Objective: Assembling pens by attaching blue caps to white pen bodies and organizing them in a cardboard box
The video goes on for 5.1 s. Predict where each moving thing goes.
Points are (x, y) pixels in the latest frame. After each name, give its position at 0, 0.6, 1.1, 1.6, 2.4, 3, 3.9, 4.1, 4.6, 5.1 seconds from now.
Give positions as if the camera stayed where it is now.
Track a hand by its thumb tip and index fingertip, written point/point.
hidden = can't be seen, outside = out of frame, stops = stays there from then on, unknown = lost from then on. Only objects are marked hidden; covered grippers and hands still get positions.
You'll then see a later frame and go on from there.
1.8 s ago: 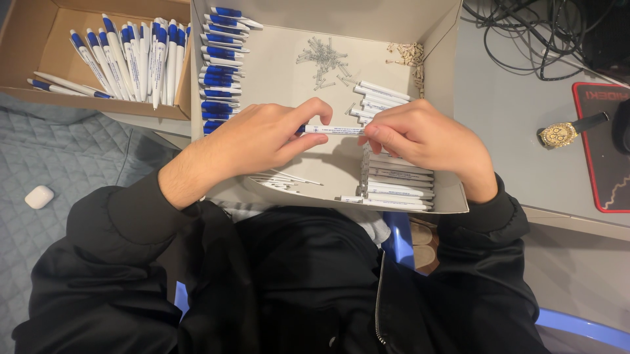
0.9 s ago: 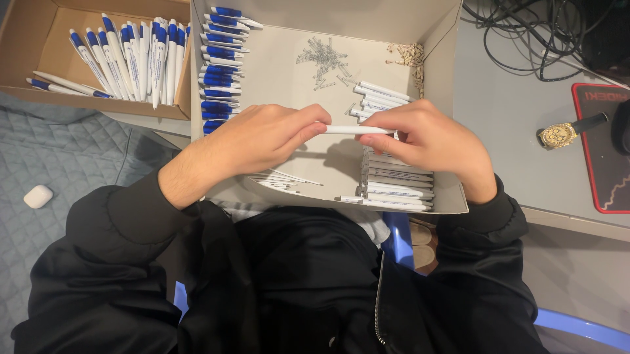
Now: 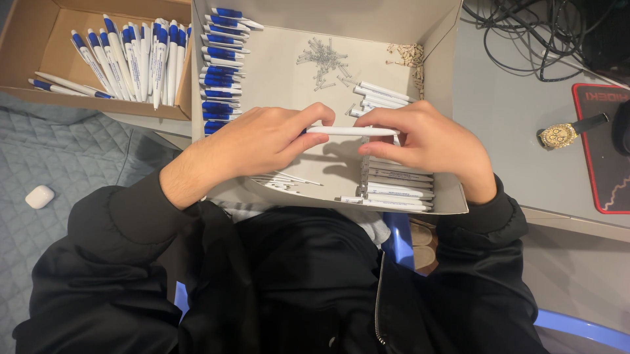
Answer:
white pen with blue cap: (339, 131) (339, 133) (337, 137) (336, 134) (322, 121) (88, 66) (93, 60) (94, 59) (97, 54) (97, 54)
left hand: (324, 137)/(323, 129) (323, 136)/(322, 134) (325, 144)/(322, 135) (320, 135)/(321, 136) (312, 124)/(311, 112) (108, 28)/(103, 35) unknown
right hand: (363, 147)/(352, 133) (364, 143)/(368, 156) (363, 137)/(383, 171) (364, 145)/(349, 138) (365, 151)/(351, 152) (361, 162)/(354, 156) stops

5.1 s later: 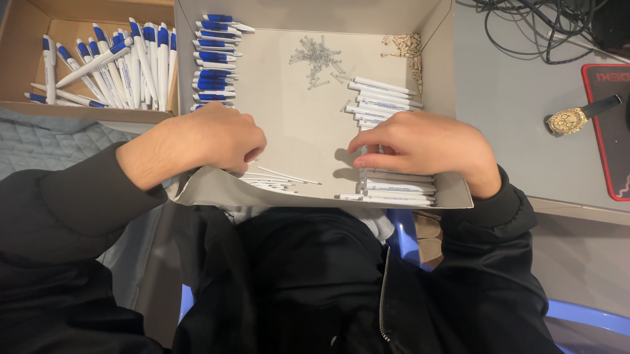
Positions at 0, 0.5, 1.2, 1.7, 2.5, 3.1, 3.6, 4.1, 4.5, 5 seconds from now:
thin white ink refill: hidden hidden (281, 176) (311, 150) (366, 101) (369, 114) (375, 101) (367, 112) (362, 117) (363, 121)
left hand: (235, 164)/(238, 162) (260, 188)/(260, 180) (264, 176)/(260, 174) (334, 128)/(327, 135) (325, 103)/(328, 102) (339, 103)/(339, 104) (325, 84)/(323, 93) (331, 60)/(339, 48) (328, 66)/(334, 53) (337, 74)/(339, 64)
right hand: (361, 162)/(351, 156) (361, 163)/(351, 156) (360, 162)/(350, 156) (357, 156)/(352, 149) (364, 130)/(384, 151) (362, 129)/(383, 148) (366, 120)/(370, 137) (367, 120)/(383, 141) (364, 127)/(386, 140) (369, 128)/(364, 133)

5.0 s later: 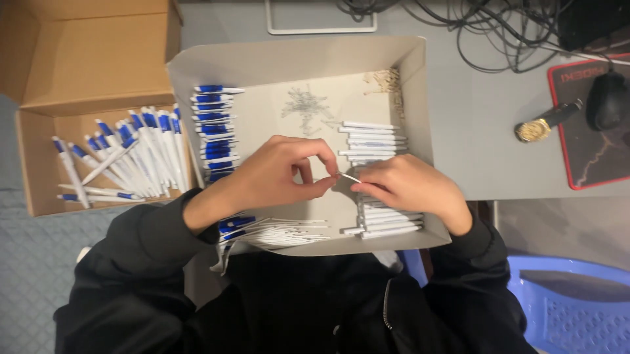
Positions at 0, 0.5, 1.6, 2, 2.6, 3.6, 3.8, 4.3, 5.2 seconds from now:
thin white ink refill: (352, 179) (357, 178) (358, 175) (361, 171) (367, 171) (341, 188) (336, 189) hidden hidden
small metal spring: (336, 174) (348, 173) (343, 169) (347, 164) (345, 167) hidden hidden hidden hidden
white pen barrel: (369, 125) (369, 125) (368, 122) (365, 106) (284, 167) (302, 192) (302, 194) (289, 177) (303, 186)
left hand: (329, 183)/(330, 177) (346, 173)/(342, 171) (338, 123)/(342, 119) (349, 103)/(350, 96) (302, 160)/(315, 147) (316, 194)/(320, 187) (317, 197)/(320, 190) (295, 178)/(306, 172) (302, 181)/(304, 184)
right hand: (358, 187)/(355, 187) (362, 185)/(359, 187) (364, 181)/(375, 190) (368, 178)/(370, 186) (377, 175)/(364, 172) (344, 189)/(337, 192) (336, 192)/(327, 187) (376, 102)/(372, 98) (383, 96)/(371, 85)

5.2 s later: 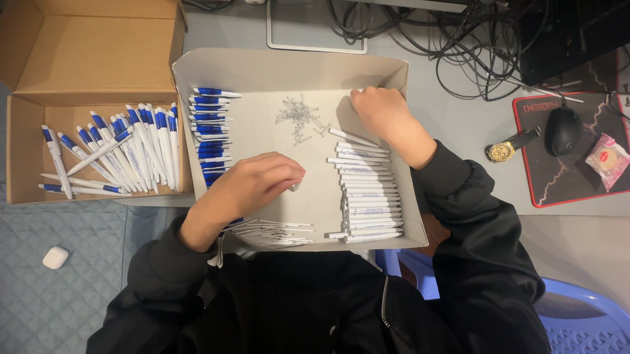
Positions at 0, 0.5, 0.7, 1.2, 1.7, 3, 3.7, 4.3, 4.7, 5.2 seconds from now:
white pen barrel: (295, 185) (298, 180) (294, 185) (296, 179) (312, 152) (317, 165) (320, 188) (319, 176) (318, 181) (322, 180)
left hand: (295, 180)/(296, 182) (299, 179)/(299, 179) (300, 176)/(300, 176) (293, 171)/(292, 172) (283, 166)/(270, 168) (295, 184)/(282, 181) (290, 206)/(278, 199) (273, 178)/(277, 169) (278, 176)/(284, 177) (268, 174)/(275, 177)
right hand: (372, 111)/(361, 101) (366, 112)/(355, 100) (356, 114)/(346, 105) (348, 120)/(344, 118) (361, 139)/(347, 137) (339, 153)/(327, 156) (335, 187)/(323, 185) (341, 178)/(328, 181) (337, 186)/(328, 183) (339, 184)/(330, 180)

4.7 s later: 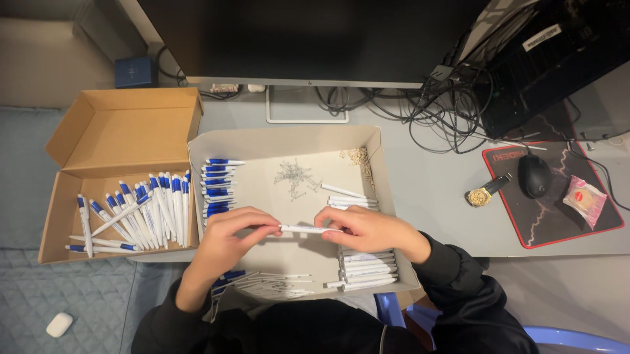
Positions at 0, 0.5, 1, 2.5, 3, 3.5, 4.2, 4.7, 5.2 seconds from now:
thin white ink refill: (275, 223) (276, 225) hidden (281, 227) (294, 207) (287, 207) stops
white pen barrel: (309, 229) (313, 229) (313, 234) (320, 222) (344, 191) (351, 188) (354, 185) stops
left hand: (274, 225)/(278, 226) (264, 224)/(270, 226) (279, 247)/(282, 243) (277, 233)/(277, 229) (269, 217)/(279, 214) (259, 219)/(271, 216) (260, 220)/(273, 216) (255, 221)/(268, 218) (255, 221)/(268, 218)
right hand: (326, 233)/(318, 230) (328, 231)/(320, 229) (327, 235)/(321, 233) (330, 226)/(320, 222) (352, 188)/(345, 187) (361, 182)/(352, 184) (367, 178)/(357, 181) stops

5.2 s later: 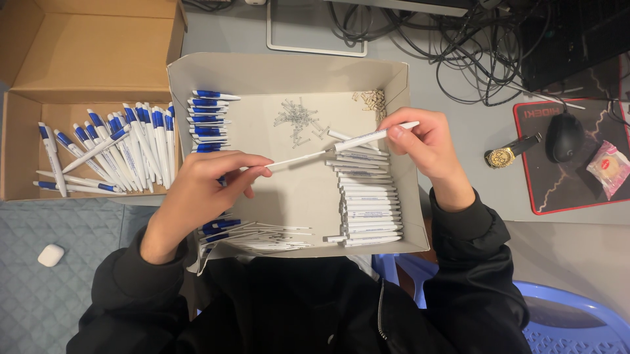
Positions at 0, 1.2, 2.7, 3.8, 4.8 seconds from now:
thin white ink refill: (292, 160) (285, 179) hidden hidden hidden
white pen barrel: (375, 136) (315, 182) (307, 197) (308, 211) (303, 208)
left hand: (254, 170)/(270, 168) (293, 185)/(299, 177) (305, 184)/(309, 188) (315, 197)/(317, 184) (314, 196)/(312, 187)
right hand: (391, 129)/(377, 132) (327, 190)/(321, 192) (342, 186)/(347, 182) (331, 187)/(321, 194) (323, 183)/(320, 186)

